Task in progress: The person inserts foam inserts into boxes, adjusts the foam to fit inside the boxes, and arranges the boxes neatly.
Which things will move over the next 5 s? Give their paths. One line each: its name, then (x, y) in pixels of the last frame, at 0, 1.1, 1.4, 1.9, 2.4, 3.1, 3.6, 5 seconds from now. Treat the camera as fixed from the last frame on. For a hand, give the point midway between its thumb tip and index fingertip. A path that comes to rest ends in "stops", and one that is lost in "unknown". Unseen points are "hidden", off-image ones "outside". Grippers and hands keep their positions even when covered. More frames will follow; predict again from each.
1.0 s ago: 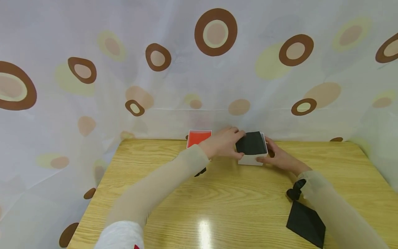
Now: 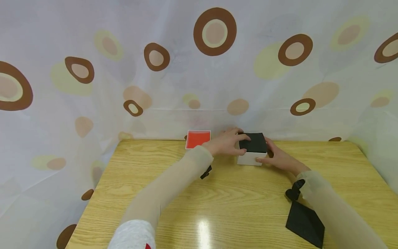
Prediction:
left hand: (250, 144) (263, 153) (264, 152) (265, 154) (258, 153) (251, 153) (250, 155) (264, 152)

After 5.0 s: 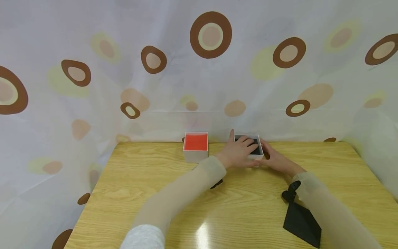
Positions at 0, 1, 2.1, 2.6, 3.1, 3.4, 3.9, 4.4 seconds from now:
left hand: (261, 153) (246, 142) (245, 146) stops
right hand: (258, 147) (257, 146) (256, 147) (269, 158) (293, 184) (308, 204) (309, 218) (310, 218)

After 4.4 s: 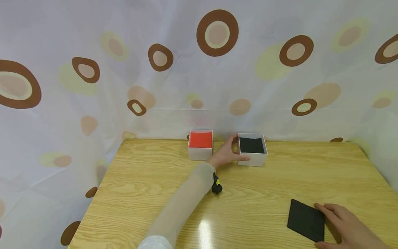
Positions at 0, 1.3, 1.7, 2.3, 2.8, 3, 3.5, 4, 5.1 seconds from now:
black square foam insert: (306, 221) (305, 220) (302, 214) (289, 182) (271, 150) (264, 146) (255, 142) (253, 144) (252, 144)
right hand: (314, 218) (314, 220) (311, 212) (300, 183) (282, 153) (274, 148) (264, 145) (261, 147) (254, 155)

